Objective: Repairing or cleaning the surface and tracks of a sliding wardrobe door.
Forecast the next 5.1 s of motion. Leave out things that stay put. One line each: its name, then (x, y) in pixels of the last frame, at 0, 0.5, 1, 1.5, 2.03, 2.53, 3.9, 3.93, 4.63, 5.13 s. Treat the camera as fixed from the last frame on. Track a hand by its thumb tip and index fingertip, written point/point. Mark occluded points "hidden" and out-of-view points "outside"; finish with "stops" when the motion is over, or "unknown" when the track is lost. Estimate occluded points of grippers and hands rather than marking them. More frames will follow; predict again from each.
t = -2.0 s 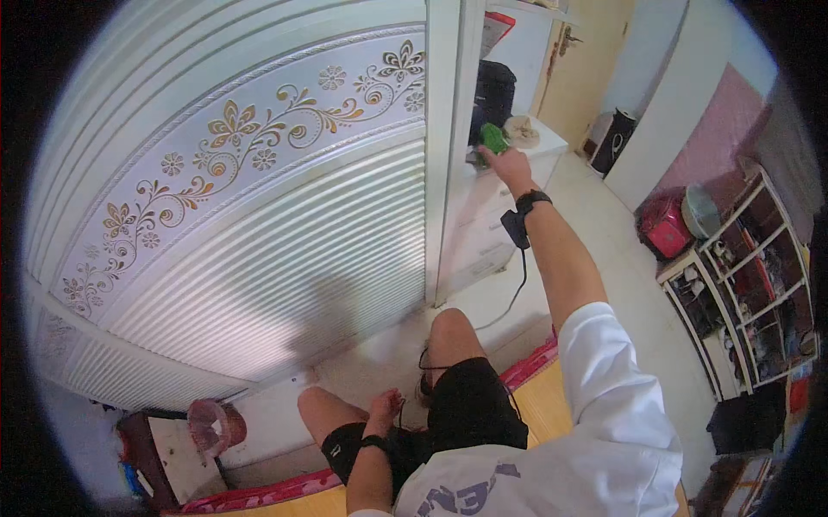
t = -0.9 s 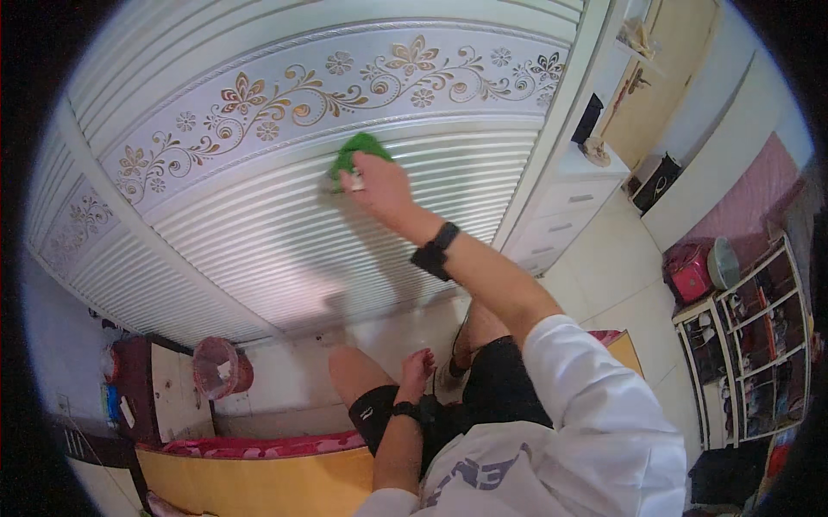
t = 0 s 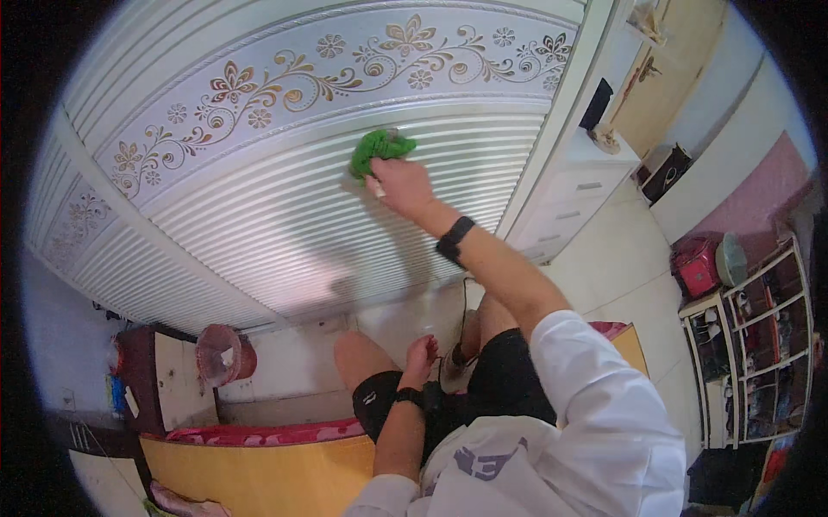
green and grey cleaning cloth: (379, 149) (499, 133) (482, 165) (499, 173) (574, 136) (581, 143) stops
small folded beige wipe: (375, 187) (436, 185) (486, 185) (515, 201) (527, 170) (542, 133) (457, 98) (456, 97) (432, 107) (433, 111)
left hand: (425, 337)/(432, 336) (405, 304)/(410, 305) (378, 160)/(401, 165) (374, 180)/(385, 187) (447, 237)/(459, 248) (416, 286)/(424, 287) (469, 5)/outside stops
right hand: (368, 181)/(377, 175) (485, 153)/(495, 151) (477, 183)/(483, 169) (505, 190)/(509, 182) (579, 144)/(589, 141) (530, 131)/(541, 121) (451, 109)/(455, 100) (451, 110)/(455, 100) (430, 121)/(434, 108) (486, 120)/(487, 110)

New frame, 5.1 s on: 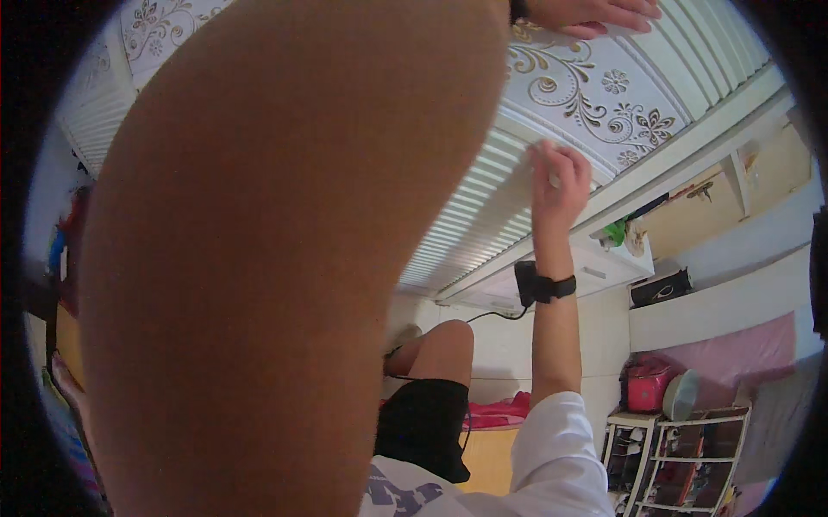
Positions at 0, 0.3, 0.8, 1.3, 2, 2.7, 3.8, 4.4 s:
small folded beige wipe: (489, 117) (487, 120) (485, 126) (564, 162) (516, 154) hidden (553, 191) (562, 202)
right hand: (538, 156)/(547, 147) (556, 166)/(571, 164) (478, 135)/(487, 131) (555, 166)/(563, 167) (507, 165)/(510, 157) (446, 155)/(463, 145) (539, 194)/(545, 191) (552, 201)/(565, 204)

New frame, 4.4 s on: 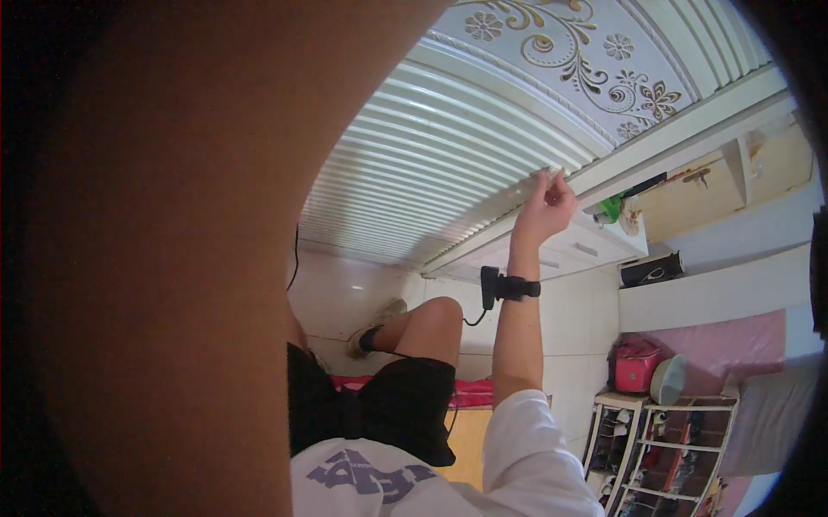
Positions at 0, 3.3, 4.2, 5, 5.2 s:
small folded beige wipe: (554, 173) (401, 142) (475, 153) (488, 157) (484, 152)
left hand: outside outside/(660, 2) outside outside outside
right hand: (543, 172)/(556, 175) (398, 150)/(405, 144) (465, 151)/(468, 154) (486, 159)/(492, 159) (474, 155)/(480, 153)

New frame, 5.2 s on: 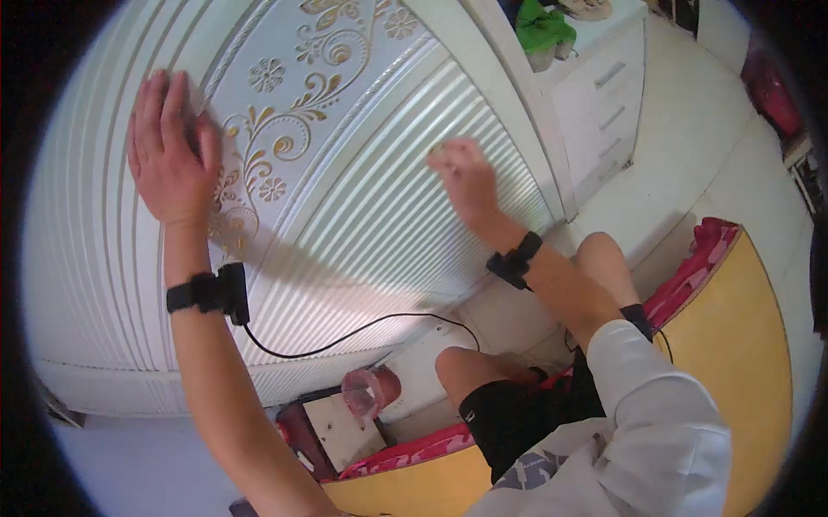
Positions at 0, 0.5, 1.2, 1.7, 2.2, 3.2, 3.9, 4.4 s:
small folded beige wipe: (435, 154) (373, 203) (434, 111) (418, 99) (376, 73) (172, 7) outside outside
left hand: (199, 111)/(186, 68) (202, 110)/(192, 68) (202, 106)/(190, 64) (211, 104)/(195, 60) (209, 107)/(191, 63) (222, 98)/(201, 57) (225, 99)/(199, 58) (215, 95)/(186, 59)
right hand: (434, 164)/(433, 158) (374, 211)/(380, 202) (431, 123)/(431, 113) (409, 112)/(411, 108) (373, 103)/(371, 93) (183, 23)/(178, 13) outside outside

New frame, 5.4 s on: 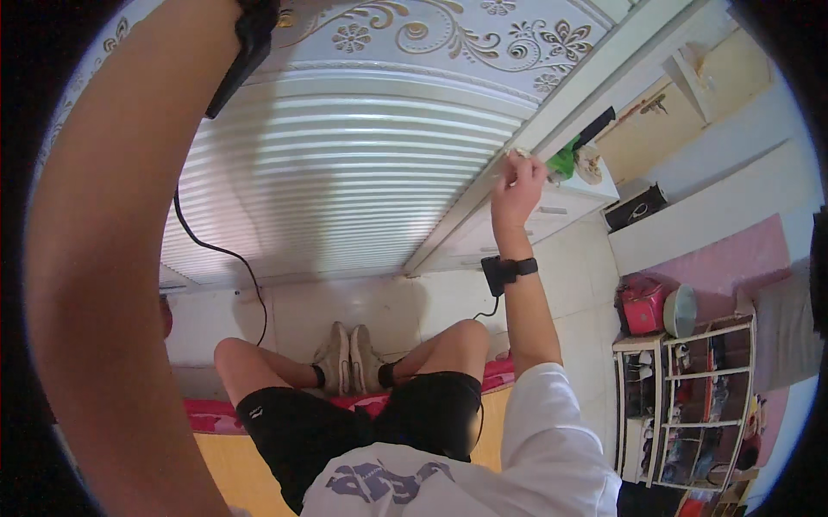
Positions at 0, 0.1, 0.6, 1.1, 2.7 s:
small folded beige wipe: (516, 155) (509, 158) (522, 147) (500, 149) hidden
right hand: (506, 169)/(509, 154) (502, 177)/(503, 160) (515, 156)/(519, 148) (495, 154)/(500, 153) outside

